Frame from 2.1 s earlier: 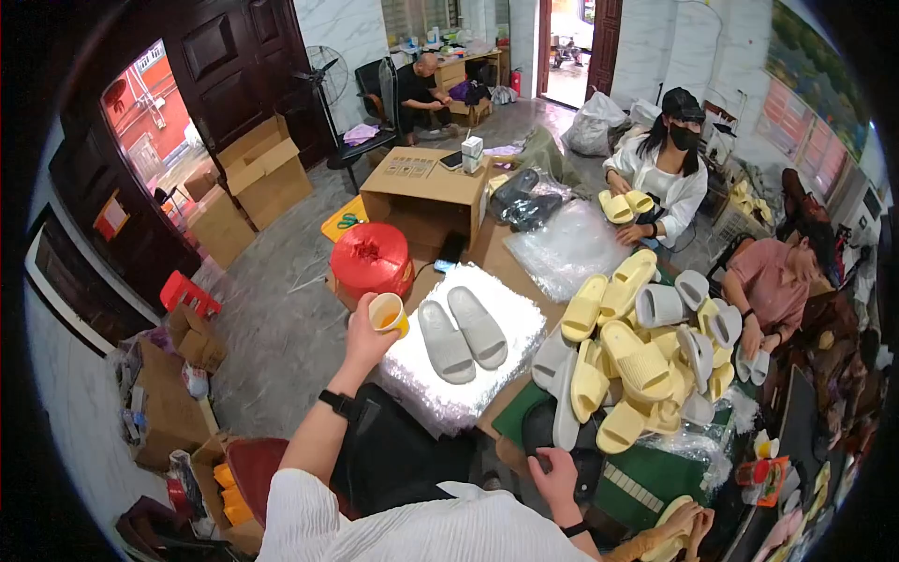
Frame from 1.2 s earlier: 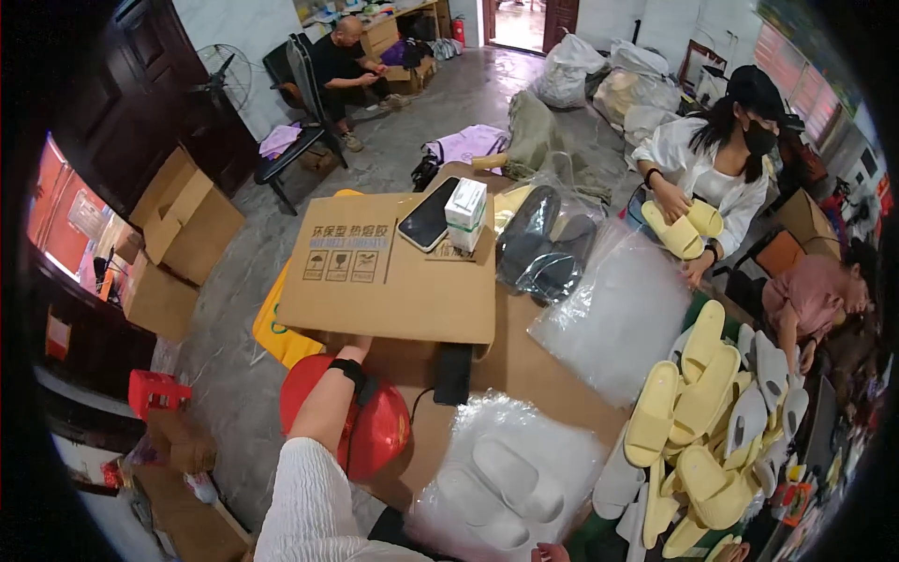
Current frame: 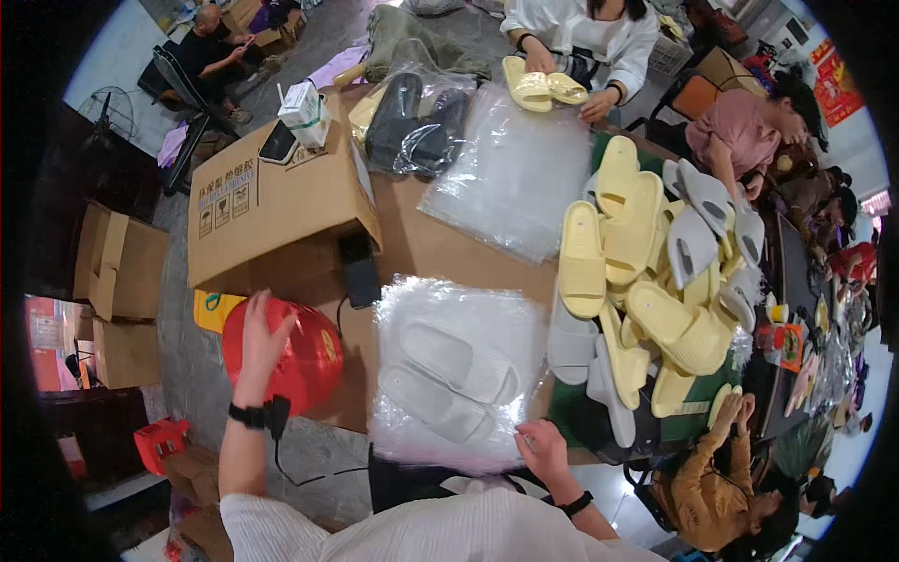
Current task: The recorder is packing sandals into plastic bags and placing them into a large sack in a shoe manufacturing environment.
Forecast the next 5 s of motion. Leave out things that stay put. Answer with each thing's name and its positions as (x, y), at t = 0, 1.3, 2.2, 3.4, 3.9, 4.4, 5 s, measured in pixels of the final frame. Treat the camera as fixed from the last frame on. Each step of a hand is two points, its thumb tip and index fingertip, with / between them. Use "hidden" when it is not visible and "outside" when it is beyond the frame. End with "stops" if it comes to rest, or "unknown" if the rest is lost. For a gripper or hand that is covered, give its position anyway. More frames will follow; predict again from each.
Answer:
pair of light gray sandals: (447, 382) (444, 382) (479, 365) stops
left hand: (289, 320)/(270, 298) (434, 382)/(422, 381) (397, 386)/(372, 361) (379, 402)/(357, 357) (385, 404)/(360, 363) (400, 392)/(375, 353) (412, 421)/(390, 381)
right hand: (519, 436)/(521, 430) (512, 440)/(515, 430) (517, 403)/(537, 389) (481, 450)/(486, 450) (513, 431)/(519, 430) (515, 431)/(520, 426) (521, 474)/(527, 466)

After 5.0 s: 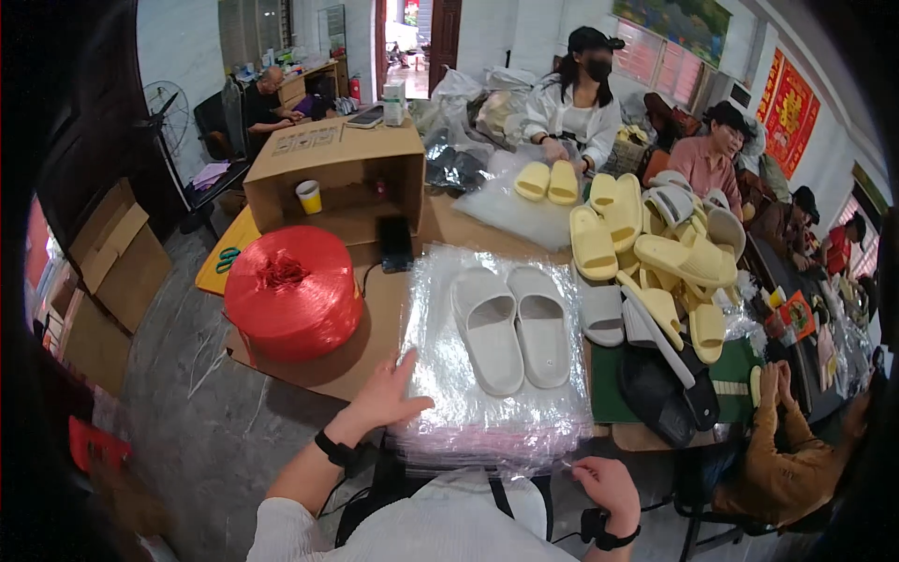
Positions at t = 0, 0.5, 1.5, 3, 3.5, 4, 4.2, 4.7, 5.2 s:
left hand: (429, 401)/(409, 348) (405, 389)/(398, 352) (371, 190)/(368, 186) outside/(541, 543) outside (398, 352)/(401, 365) (402, 347)/(402, 326) (414, 372)/(397, 338) (414, 372)/(396, 338)
right hand: (573, 473)/(577, 468) (552, 426)/(553, 412) (528, 404)/(529, 398) (522, 385)/(523, 382) (523, 382)/(524, 378) (514, 385)/(515, 379) (517, 387)/(517, 381) (513, 389)/(514, 384) (702, 384)/(707, 355)

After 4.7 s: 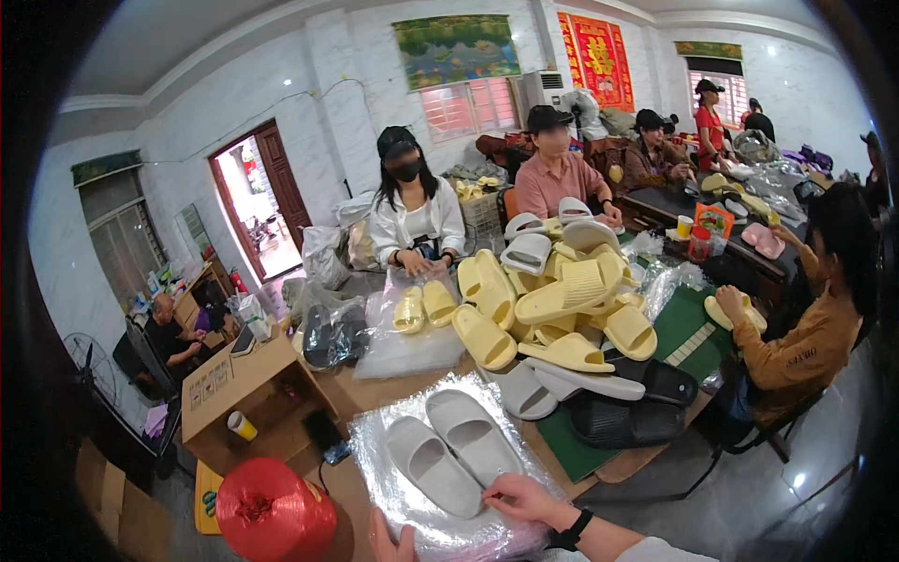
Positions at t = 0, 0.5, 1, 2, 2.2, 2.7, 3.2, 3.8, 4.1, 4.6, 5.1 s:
right hand: (489, 502)/(487, 498) (643, 398)/(631, 370) (701, 398)/(683, 365) (635, 344)/(618, 329) (635, 290)/(633, 269) (521, 470)/(523, 451) (535, 472)/(538, 459) (545, 452)/(544, 449) (541, 454)/(542, 453) (533, 456)/(536, 454) (534, 457)/(536, 456)

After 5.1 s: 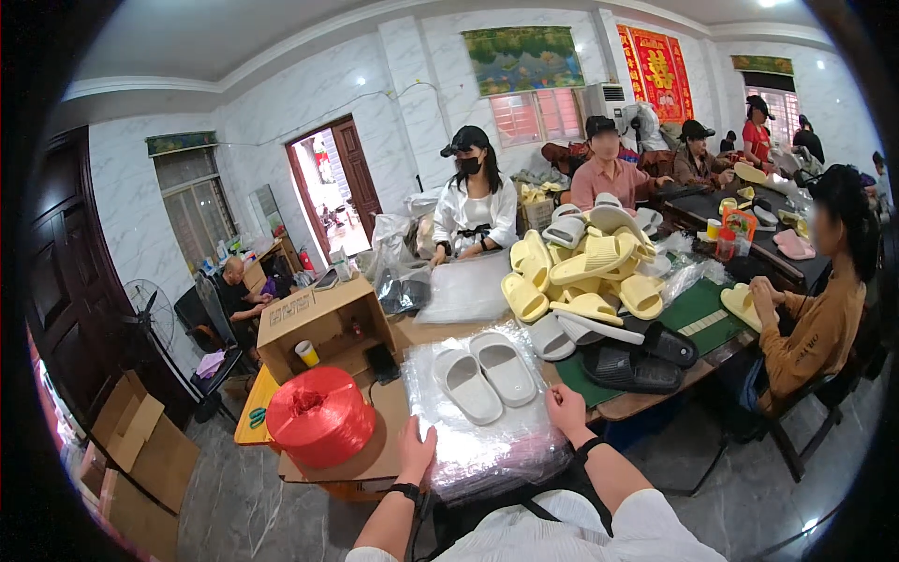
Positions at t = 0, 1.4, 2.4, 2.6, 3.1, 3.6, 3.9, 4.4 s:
left hand: (434, 429)/(416, 416) (423, 435)/(408, 421) (424, 436)/(409, 421) (425, 436)/(410, 421) (427, 436)/(411, 421) (425, 436)/(410, 420) (424, 444)/(410, 428) (425, 454)/(408, 435)
right hand: (549, 392)/(552, 393) (544, 396)/(547, 392) (546, 396)/(548, 394) (545, 397)/(548, 394) (546, 397)/(548, 395) (545, 395)/(548, 393) (546, 402)/(549, 400) (548, 412)/(549, 410)

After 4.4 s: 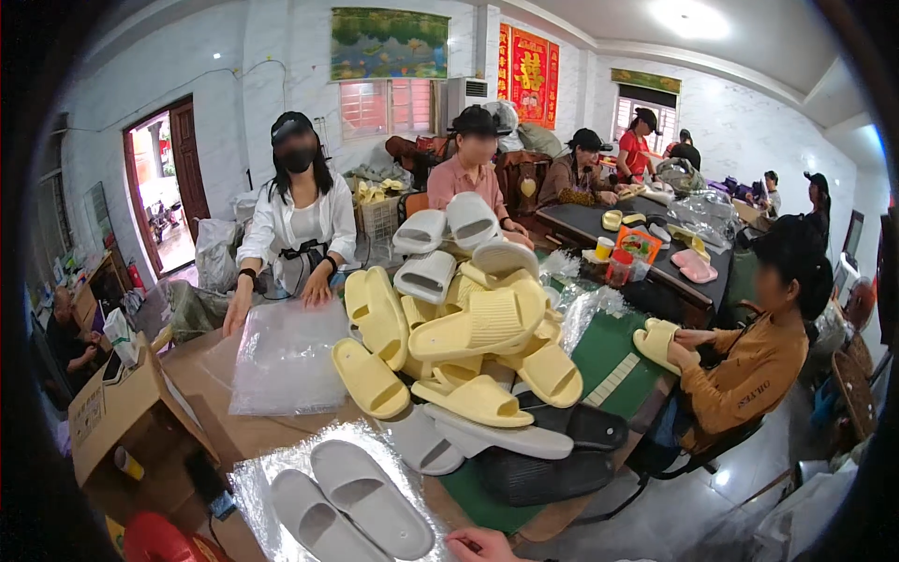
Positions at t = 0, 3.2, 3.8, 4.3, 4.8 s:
right hand: (452, 542)/(452, 537) (449, 520)/(449, 513) (444, 522)/(444, 517) (437, 525)/(438, 521) (444, 521)/(444, 515)

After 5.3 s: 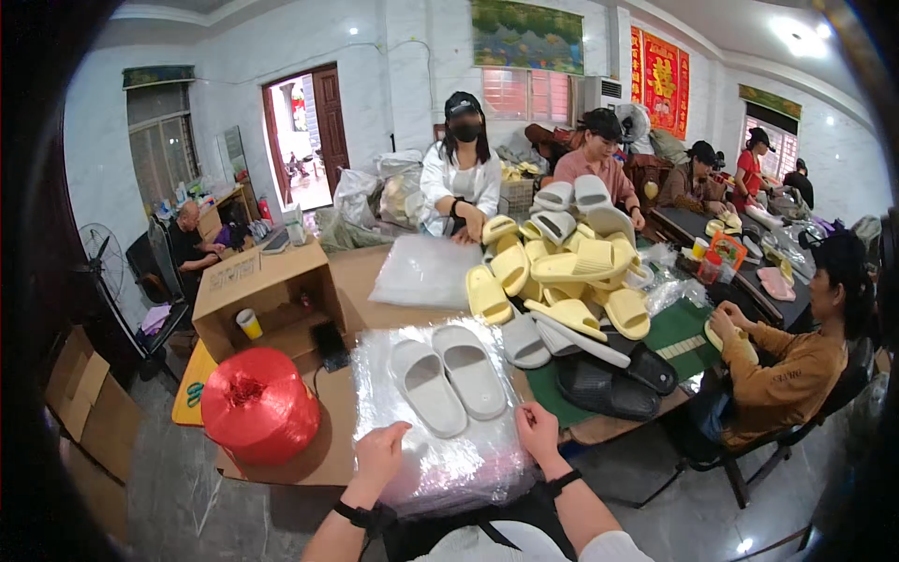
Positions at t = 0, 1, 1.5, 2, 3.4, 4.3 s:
left hand: (404, 434)/(406, 427) (407, 440)/(393, 420) (380, 434)/(370, 453) (377, 433)/(378, 446) (371, 436)/(375, 445) (359, 433)/(365, 435)
right hand: (519, 411)/(522, 410) (529, 408)/(525, 408) (525, 409)/(539, 424) (605, 376)/(602, 370) (520, 410)/(531, 419) (524, 406)/(536, 416)

